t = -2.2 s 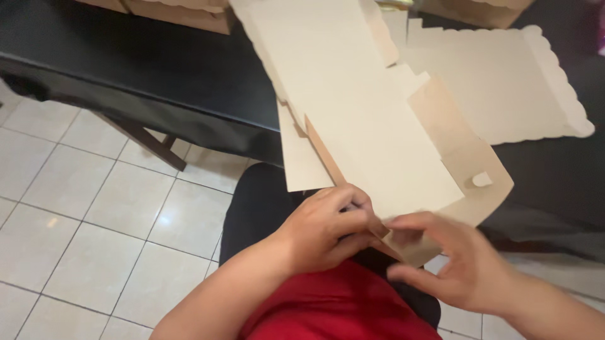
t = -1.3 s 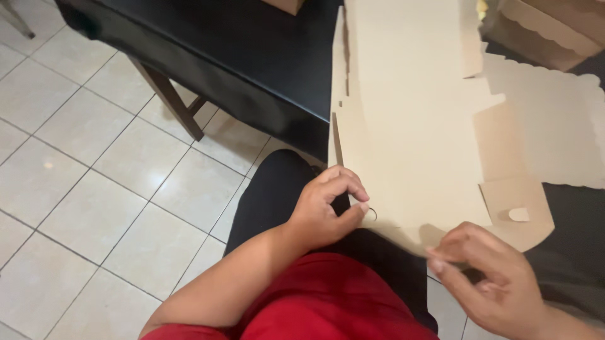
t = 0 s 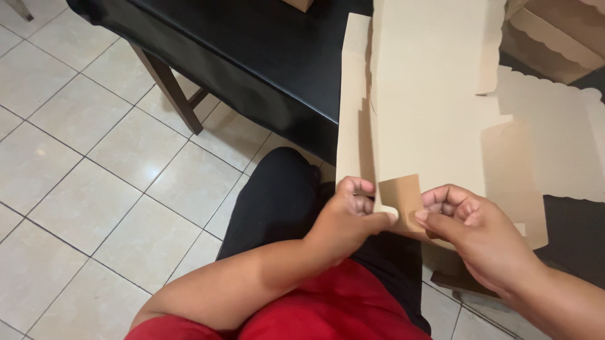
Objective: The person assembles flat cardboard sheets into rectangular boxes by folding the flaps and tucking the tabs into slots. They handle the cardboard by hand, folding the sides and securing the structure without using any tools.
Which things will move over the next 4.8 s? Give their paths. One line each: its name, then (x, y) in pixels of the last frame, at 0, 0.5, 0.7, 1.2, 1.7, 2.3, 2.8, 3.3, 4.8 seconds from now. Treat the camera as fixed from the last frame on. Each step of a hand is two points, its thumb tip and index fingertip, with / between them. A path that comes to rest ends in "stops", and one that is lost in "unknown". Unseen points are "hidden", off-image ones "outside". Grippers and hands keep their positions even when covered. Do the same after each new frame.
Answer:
brown cardboard box with scalloped lid: (432, 111) (432, 113) (432, 113) (437, 111) (431, 109) (429, 107) (431, 107) (431, 114) (422, 119)
left hand: (391, 214)/(374, 190) (396, 212)/(380, 189) (399, 208)/(383, 194) (397, 208)/(387, 202) (382, 205)/(373, 191) (364, 195)/(358, 187) (371, 216)/(351, 157) (361, 212)/(350, 151) (361, 198)/(362, 160)
right hand: (423, 215)/(419, 207) (424, 212)/(411, 202) (420, 218)/(407, 204) (414, 210)/(405, 204) (394, 200)/(390, 205) (382, 199)/(367, 198) (364, 193)/(360, 199) (355, 197)/(350, 201) (390, 206)/(384, 202)

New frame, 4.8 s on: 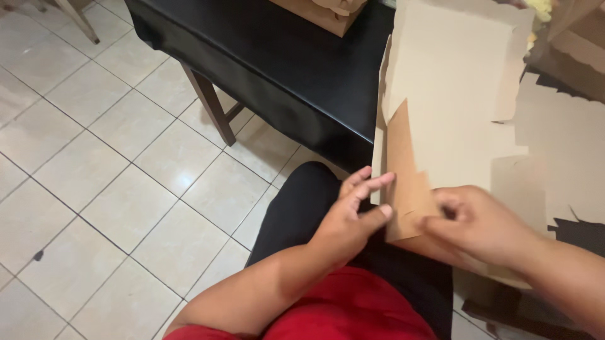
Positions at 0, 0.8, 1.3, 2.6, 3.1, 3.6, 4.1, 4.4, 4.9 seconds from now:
brown cardboard box with scalloped lid: (449, 137) (437, 139) (447, 145) (448, 173) (458, 210) (433, 193) (406, 185) (388, 180) (387, 183)
left hand: (387, 212)/(388, 175) (375, 104)/(381, 113) (402, 116)/(405, 103) (404, 119)/(411, 131) (417, 163)/(412, 135) (389, 149)/(373, 109) (439, 228)/(436, 218) (433, 209)/(430, 212) (435, 219)/(434, 219)
right hand: (416, 221)/(410, 217) (524, 160)/(510, 151) (545, 146)/(516, 144) (517, 180)/(512, 172) (536, 221)/(525, 192) (489, 237)/(491, 206) (437, 219)/(447, 199) (439, 230)/(469, 200) (465, 231)/(465, 229)

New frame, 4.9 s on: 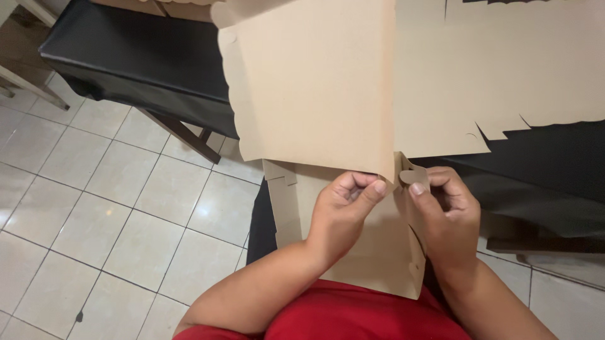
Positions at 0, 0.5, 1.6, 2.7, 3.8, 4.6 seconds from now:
brown cardboard box with scalloped lid: (326, 162) (321, 165) (321, 167) (326, 164) (314, 164) (311, 167)
left hand: (379, 184)/(382, 184) (379, 189)/(381, 188) (380, 191)/(381, 192) (378, 183)/(382, 172) (374, 179)/(392, 169) (368, 182)/(385, 165)
right hand: (414, 187)/(414, 185) (405, 184)/(403, 187) (402, 189)/(407, 189) (405, 183)/(406, 187) (397, 186)/(399, 172) (391, 189)/(392, 172)

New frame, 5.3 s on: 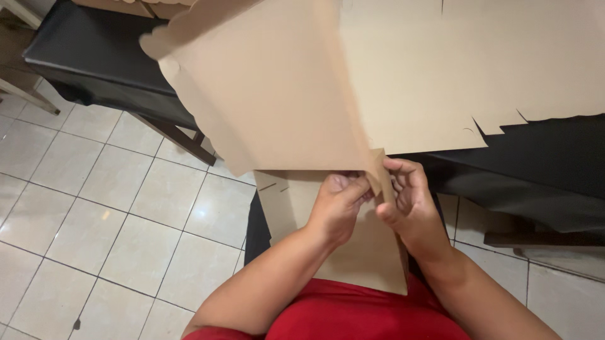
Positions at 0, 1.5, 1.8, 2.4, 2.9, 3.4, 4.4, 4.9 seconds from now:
brown cardboard box with scalloped lid: (312, 165) (418, 145) (416, 151) (422, 152) stops
left hand: (368, 178)/(374, 176) (384, 231)/(344, 158) (343, 201)/(335, 167) (348, 186)/(339, 173) (353, 186)/(343, 179) (351, 187)/(339, 174) (347, 180)/(346, 175) (350, 181)/(347, 180)
right hand: (376, 200)/(387, 164) (382, 180)/(379, 172) (377, 189)/(375, 184) (372, 196)/(370, 195) (374, 196)/(370, 184) (372, 196)/(364, 184) (377, 186)/(368, 180) (376, 185)/(372, 183)

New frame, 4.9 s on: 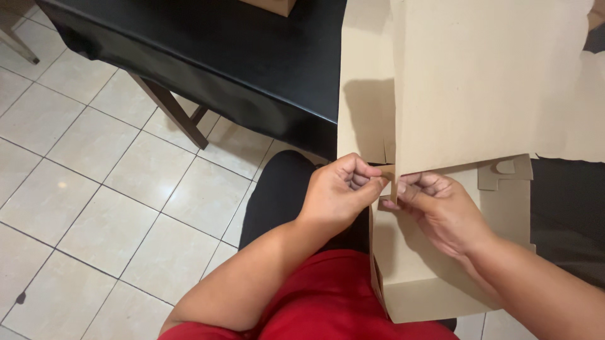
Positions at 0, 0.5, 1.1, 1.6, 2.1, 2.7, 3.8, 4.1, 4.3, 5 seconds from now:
brown cardboard box with scalloped lid: (458, 162) (455, 162) (457, 163) (459, 166) (461, 168) (464, 165) (462, 166) (477, 170) (475, 178) (429, 165)
left hand: (383, 180)/(378, 179) (380, 182)/(376, 178) (384, 186)/(373, 175) (383, 184)/(371, 176) (383, 183)/(377, 178) (386, 184)/(390, 168) (386, 183)/(388, 168) (385, 133)/(398, 122) (411, 98)/(422, 91) (380, 89)/(392, 86)
right hand: (403, 189)/(398, 187) (400, 190)/(396, 186) (401, 198)/(401, 190) (400, 196)/(397, 197) (406, 190)/(398, 189) (401, 186)/(394, 180) (399, 191)/(400, 203) (392, 183)/(401, 201) (385, 182)/(398, 202) outside/(594, 89)

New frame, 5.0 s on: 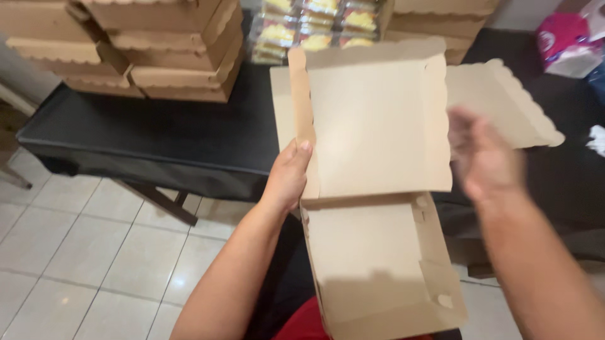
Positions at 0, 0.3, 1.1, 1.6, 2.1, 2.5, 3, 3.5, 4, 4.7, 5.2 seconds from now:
brown cardboard box with scalloped lid: (371, 194) (370, 195) (361, 198) (355, 205) (355, 214) (350, 220) (348, 236) (344, 245) (343, 249) (282, 245) (274, 250)
left hand: (308, 143)/(321, 137) (313, 144)/(325, 137) (294, 93)/(295, 104) (365, 85)/(391, 27) (375, 112)/(359, 107) (361, 160)/(355, 149) (365, 195)/(365, 188) (368, 222)/(370, 202) (367, 225)/(367, 206) (310, 210)/(305, 207) (312, 228)/(308, 224)
right hand: (485, 110)/(467, 102) (431, 112)/(402, 112) (418, 91)/(424, 87) (379, 120)/(400, 87) (402, 135)/(404, 117) (397, 148)/(396, 140) (390, 188)/(390, 181) (389, 202)/(392, 202) (380, 207)/(387, 204) (315, 199)/(319, 195) (328, 226)/(326, 217)

